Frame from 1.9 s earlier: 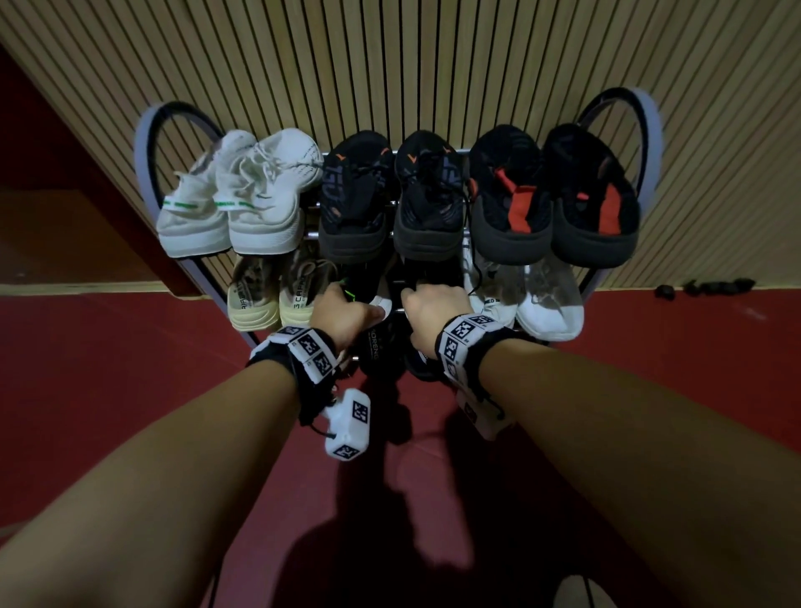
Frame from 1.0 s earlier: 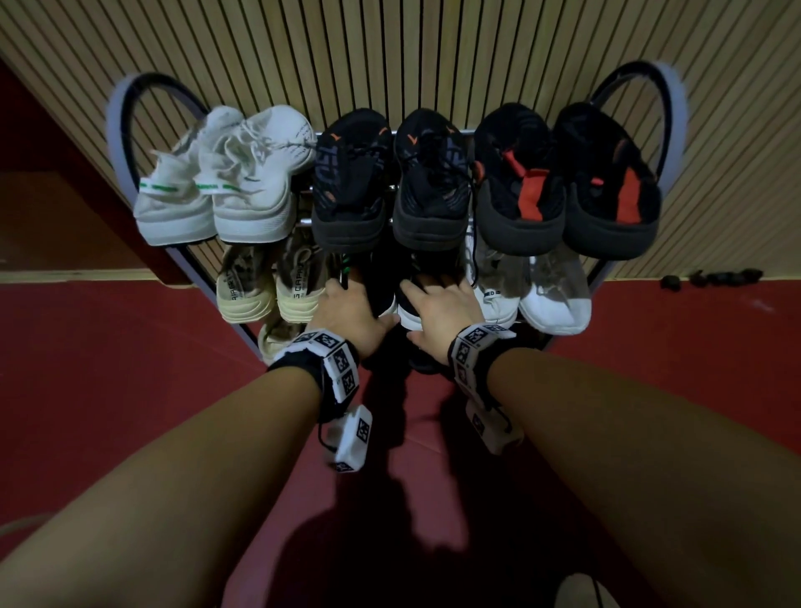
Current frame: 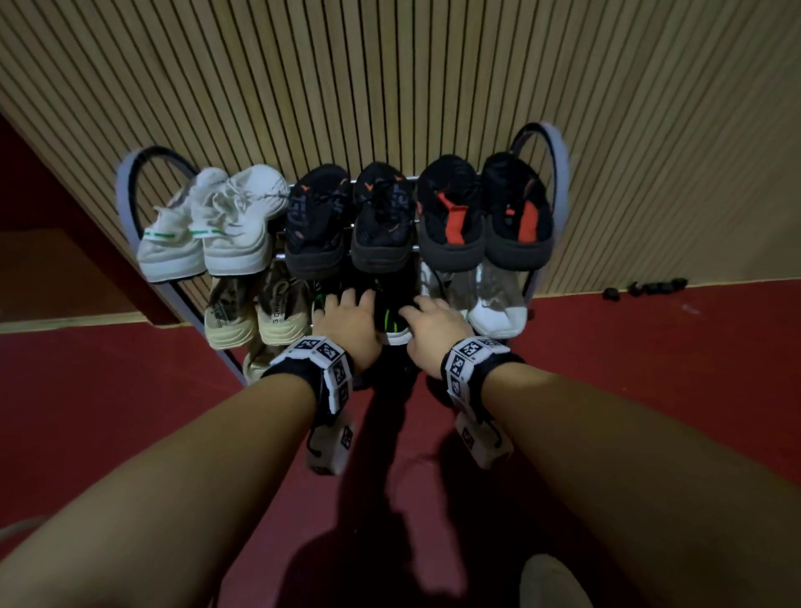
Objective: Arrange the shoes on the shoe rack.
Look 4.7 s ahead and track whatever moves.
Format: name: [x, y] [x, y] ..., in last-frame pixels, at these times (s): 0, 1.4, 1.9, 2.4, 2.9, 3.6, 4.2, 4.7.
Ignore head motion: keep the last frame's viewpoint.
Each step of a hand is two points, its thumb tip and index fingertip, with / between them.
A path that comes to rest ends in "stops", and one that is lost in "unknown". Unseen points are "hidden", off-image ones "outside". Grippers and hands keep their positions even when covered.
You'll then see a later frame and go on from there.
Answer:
white knit sneaker: [498, 302] [500, 301] [481, 309] [422, 354] [442, 365] [509, 323] [496, 300] [504, 287]
left hand: [383, 329]/[369, 290] [460, 346]/[458, 326] [457, 325]/[480, 324] [347, 354]/[345, 361] [376, 355]/[376, 351] [442, 328]/[431, 310] [453, 333]/[447, 308] [437, 328]/[446, 317]
right hand: [415, 337]/[403, 309] [508, 327]/[493, 320] [480, 332]/[481, 373] [485, 387]/[484, 298] [495, 423]/[496, 368] [499, 318]/[529, 331] [473, 283]/[516, 296] [480, 307]/[505, 321]

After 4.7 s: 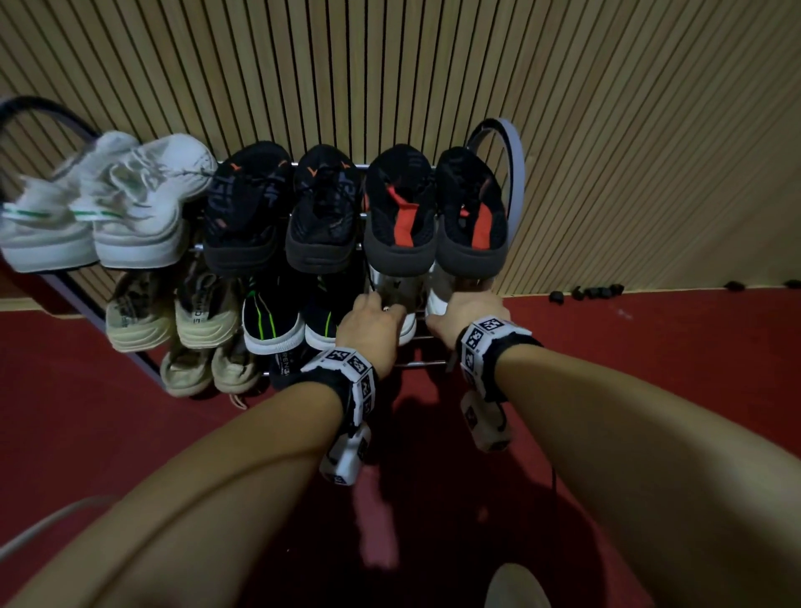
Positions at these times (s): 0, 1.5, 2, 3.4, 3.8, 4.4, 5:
left hand: [384, 333]/[394, 321] [401, 331]/[393, 322] [385, 359]/[387, 313] [207, 424]/[197, 419] [255, 411]/[254, 385] [298, 406]/[288, 370] [307, 413]/[298, 378]
right hand: [430, 312]/[455, 329] [427, 321]/[450, 323] [427, 343]/[432, 310] [243, 427]/[232, 402] [282, 407]/[277, 388] [345, 384]/[350, 382] [341, 366]/[348, 358]

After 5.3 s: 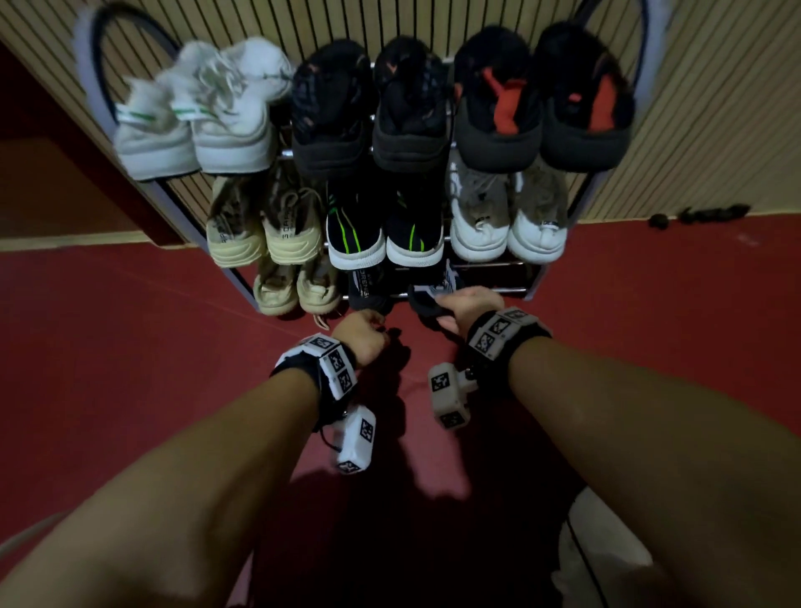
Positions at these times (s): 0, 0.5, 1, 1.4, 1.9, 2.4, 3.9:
black and gray mesh shoe: [433, 296] [448, 310] [446, 349] [437, 370] [428, 351] [418, 313] [412, 296]
left hand: [390, 335]/[384, 318] [384, 347]/[376, 304] [395, 438]/[386, 333] [399, 456]/[401, 381] [444, 385]/[430, 364] [432, 338]/[408, 315] [386, 315]/[371, 291]
right hand: [434, 297]/[443, 297] [510, 284]/[522, 281] [514, 262]/[506, 260] [507, 286]/[515, 302] [417, 347]/[437, 376] [419, 333]/[421, 338] [420, 295]/[435, 279]

